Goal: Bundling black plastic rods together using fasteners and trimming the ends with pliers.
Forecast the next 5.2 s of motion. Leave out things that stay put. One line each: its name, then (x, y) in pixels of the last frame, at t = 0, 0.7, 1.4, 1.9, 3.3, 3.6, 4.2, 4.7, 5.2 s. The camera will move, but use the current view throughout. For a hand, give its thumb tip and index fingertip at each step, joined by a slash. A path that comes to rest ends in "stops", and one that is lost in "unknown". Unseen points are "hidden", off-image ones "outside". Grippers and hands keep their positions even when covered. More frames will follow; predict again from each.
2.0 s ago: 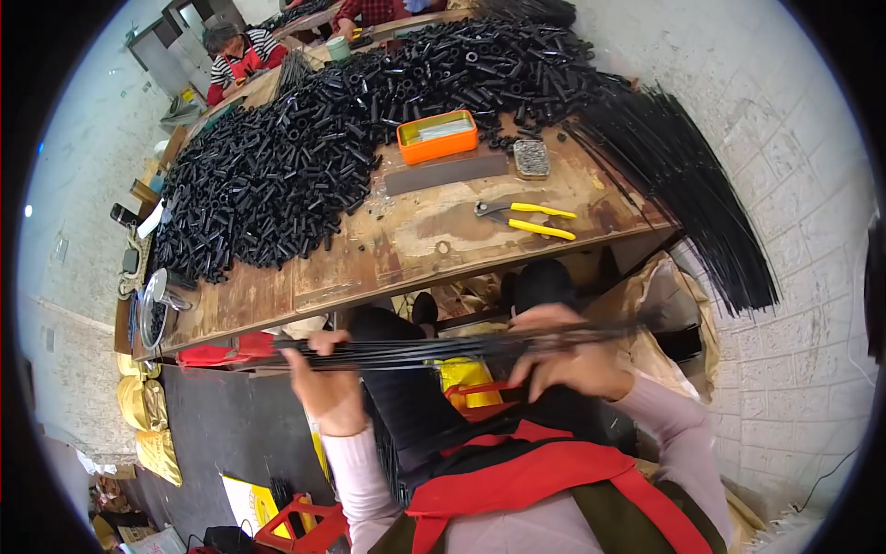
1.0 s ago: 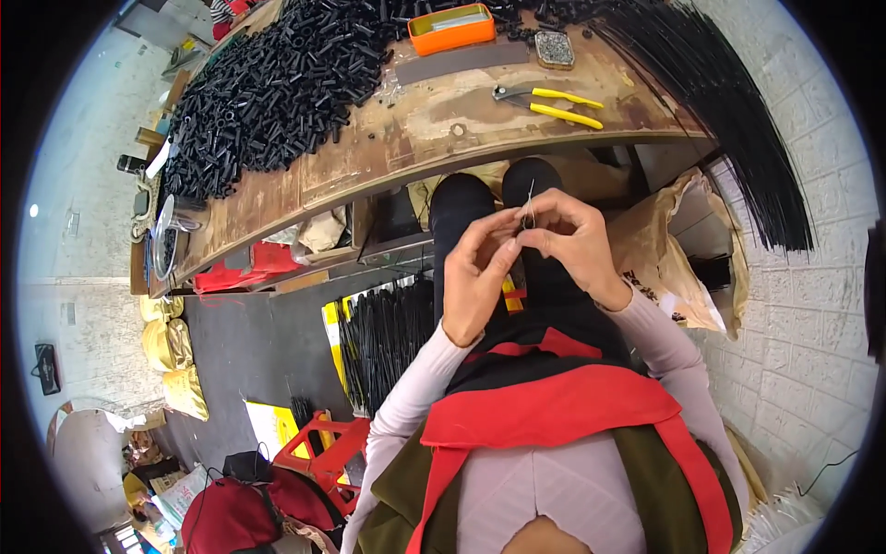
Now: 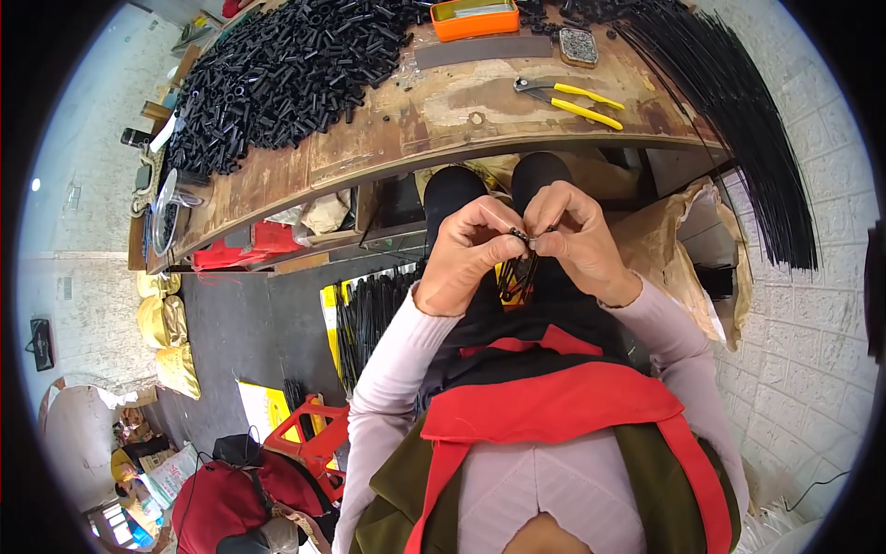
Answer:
bundle of black rods: (516, 271) (520, 208) (536, 213) (541, 258) (561, 271) (572, 269) (518, 230) (498, 217) (478, 216)
black plastic end cap: hidden hidden (577, 93) (586, 167) (617, 201) (626, 213) (495, 143) (469, 124) (439, 136)
left hand: (517, 243)/(508, 235) (506, 184)/(502, 173) (563, 188)/(560, 172) (576, 220)/(581, 179) (592, 227)/(593, 213) (607, 232)/(607, 222) (516, 178)/(476, 119) (478, 150)/(474, 116) (454, 149)/(445, 121)
right hand: (538, 246)/(550, 231) (594, 92)/(581, 100) (588, 96)/(570, 90) (608, 167)/(592, 155) (624, 227)/(635, 197) (637, 238)/(640, 209) (523, 235)/(514, 213) (490, 222)/(492, 220) (469, 221)/(474, 218)

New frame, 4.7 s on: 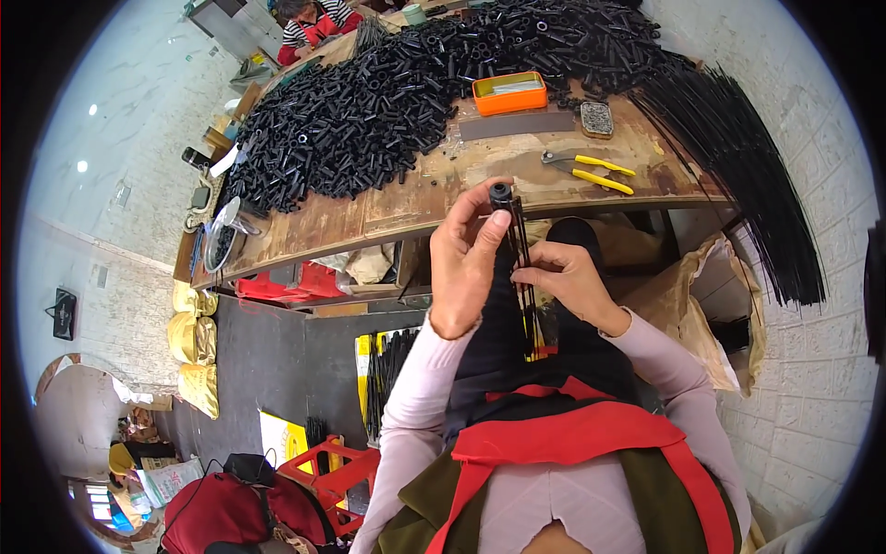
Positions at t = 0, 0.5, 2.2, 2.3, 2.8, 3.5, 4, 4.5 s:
bundle of black rods: (522, 270) (506, 269) (513, 291) (513, 301) (512, 308) (515, 314) (545, 306) (540, 303)
yellow-handled pliers: (587, 168) (587, 168) (573, 268) (573, 274) (580, 272) (573, 275) (596, 284) (591, 298)
black plastic end cap: (500, 193) (477, 201) (482, 256) (485, 263) (495, 261) (502, 270) (521, 266) (521, 264)
left hand: (506, 213)/(504, 186) (489, 212)/(482, 189) (511, 263)/(516, 236) (515, 269)/(520, 242) (522, 271)/(526, 242) (533, 288)/(531, 243) (549, 286)/(559, 256) (548, 283)/(560, 259)
right hand: (517, 276)/(519, 275) (499, 275)/(504, 273) (593, 272)/(561, 232) (590, 277)/(559, 237) (604, 287)/(576, 244) (597, 279)/(572, 236) (614, 307)/(601, 259) (617, 329)/(602, 300)

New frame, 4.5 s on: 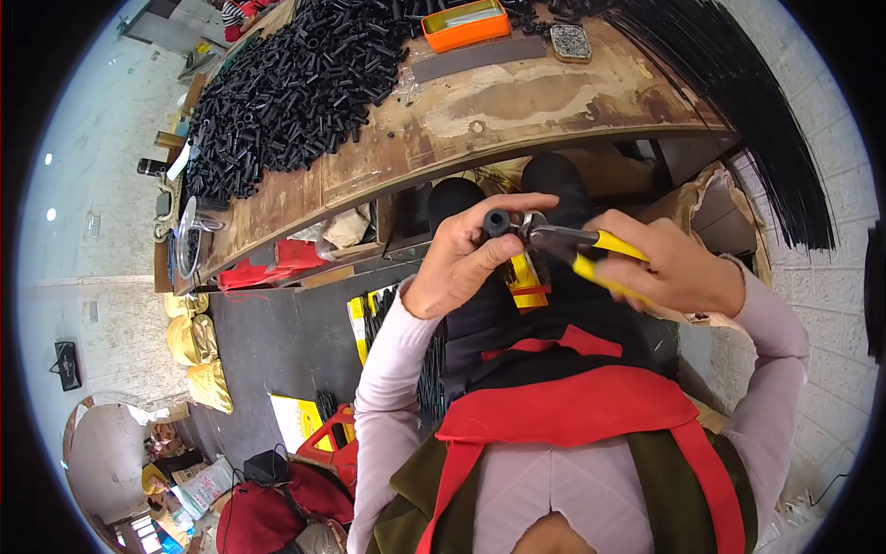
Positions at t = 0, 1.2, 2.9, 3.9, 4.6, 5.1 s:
bundle of black rods: (523, 266) (522, 265) (504, 283) (531, 286) (514, 293) (508, 290)
yellow-handled pliers: (584, 252) (585, 233) (599, 52) (598, 183) (598, 216) (593, 234)
black plastic end cap: (496, 222) (501, 215) (482, 217) (514, 218) (511, 222) (501, 207)
left hand: (530, 245)/(543, 208) (528, 230)/(517, 221) (493, 219)/(512, 191) (505, 225)/(538, 179) (492, 223)/(530, 167) (494, 212)/(527, 224)
right hand: (617, 287)/(598, 253) (590, 251)/(593, 247) (571, 54)/(559, 55) (546, 215)/(540, 218) (530, 225)/(538, 205) (587, 259)/(585, 251)

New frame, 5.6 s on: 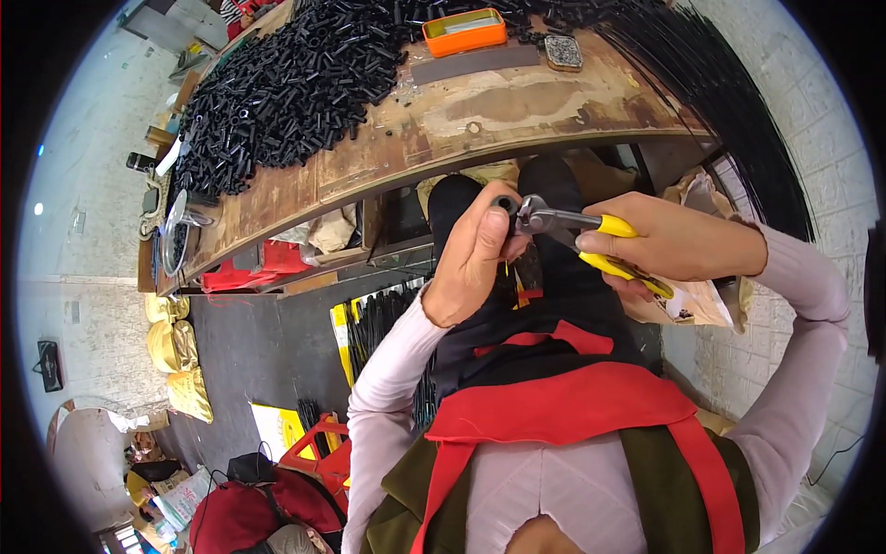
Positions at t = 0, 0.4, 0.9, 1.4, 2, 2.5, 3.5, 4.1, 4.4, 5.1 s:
bundle of black rods: (523, 274) (523, 282) (247, 302) (368, 361) hidden hidden hidden hidden hidden hidden
yellow-handled pliers: (592, 238) (612, 237) (576, 112) (562, 102) (575, 108) stops
black plastic end cap: (503, 206) (525, 218) (69, 297) hidden hidden hidden hidden hidden hidden hidden
bundle of black rods: hidden hidden hidden hidden hidden hidden hidden (743, 76) outside outside
left hand: (500, 217)/(524, 232) (521, 225)/(545, 231) (58, 273)/(76, 244) (380, 317)/(372, 313) (513, 242)/(521, 225) (557, 283)/(563, 274) (537, 287)/(546, 278) (541, 292)/(552, 282) (547, 293)/(554, 282) (441, 208)/(446, 192)
right hand: (584, 249)/(614, 263) (614, 258)/(607, 252) (568, 120)/(570, 104) (586, 123)/(575, 105) (633, 159)/(636, 150) (683, 117)/(694, 104) (722, 96)/(730, 98) (718, 58)/(728, 71) outside outside

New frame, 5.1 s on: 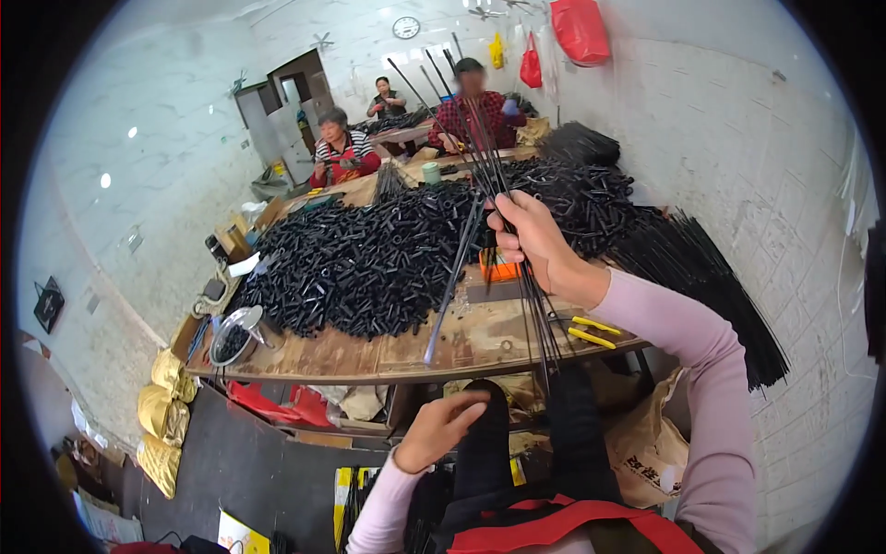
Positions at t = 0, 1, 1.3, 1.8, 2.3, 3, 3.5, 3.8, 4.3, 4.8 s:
bundle of black rods: (509, 229) (488, 325) (505, 332) (510, 344) (497, 338) (508, 331) (504, 335) (507, 330) (499, 340) (506, 348)
left hand: (481, 396)/(484, 386) (470, 334)/(514, 338) (510, 354)/(527, 338) (518, 352)/(531, 334) (503, 340)/(518, 334) (527, 350)/(527, 323) (506, 338)/(522, 329) (514, 330)/(528, 323) (509, 342)/(522, 336) (498, 347)/(523, 346)
right hand: (495, 197)/(488, 210) (471, 201)/(450, 226) (523, 255)/(535, 278) (493, 285)/(496, 292) (596, 170)/(591, 180) (487, 268)/(510, 288) (661, 88)/(650, 99) (518, 246)/(522, 258) (508, 311)/(504, 327) (637, 233)/(627, 253)

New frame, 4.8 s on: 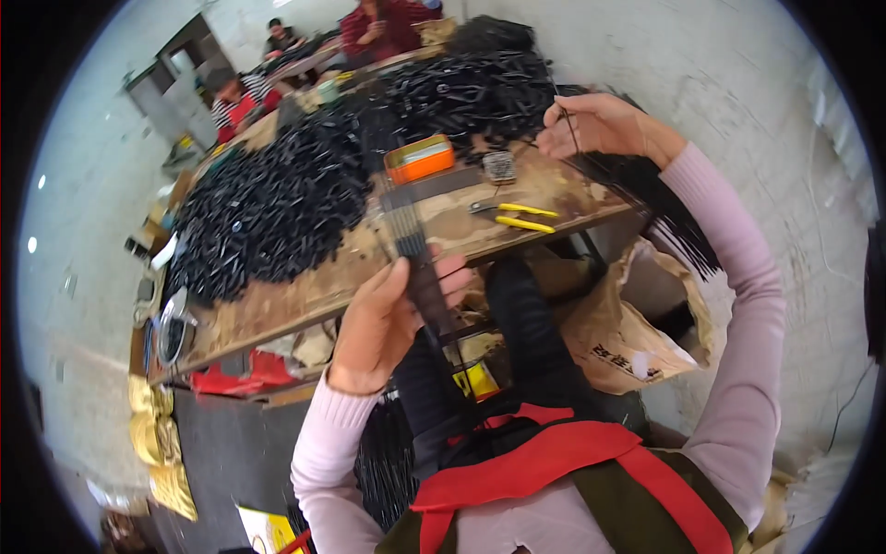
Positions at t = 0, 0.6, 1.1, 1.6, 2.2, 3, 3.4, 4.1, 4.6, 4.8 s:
bundle of black rods: (415, 256) (433, 237) (426, 228) (417, 221) (427, 243) (427, 222) (426, 214) (422, 213) (426, 224) (425, 224)
left hand: (403, 258)/(438, 250) (425, 231)/(449, 227) (408, 220)/(438, 210) (376, 217)/(427, 211) (405, 244)/(410, 236) (441, 245)/(442, 225) (454, 254)/(455, 211) (429, 209)/(425, 185) (424, 207)/(425, 190) (422, 205)/(423, 190)
right hand: (558, 102)/(549, 125) (542, 135)/(532, 112) (395, 146)/(374, 162) (405, 219)/(393, 211) (429, 272)/(424, 267) (460, 194)/(463, 195) (430, 153)/(434, 153) (446, 163)/(436, 158) (478, 199)/(428, 185) (477, 204)/(426, 186)

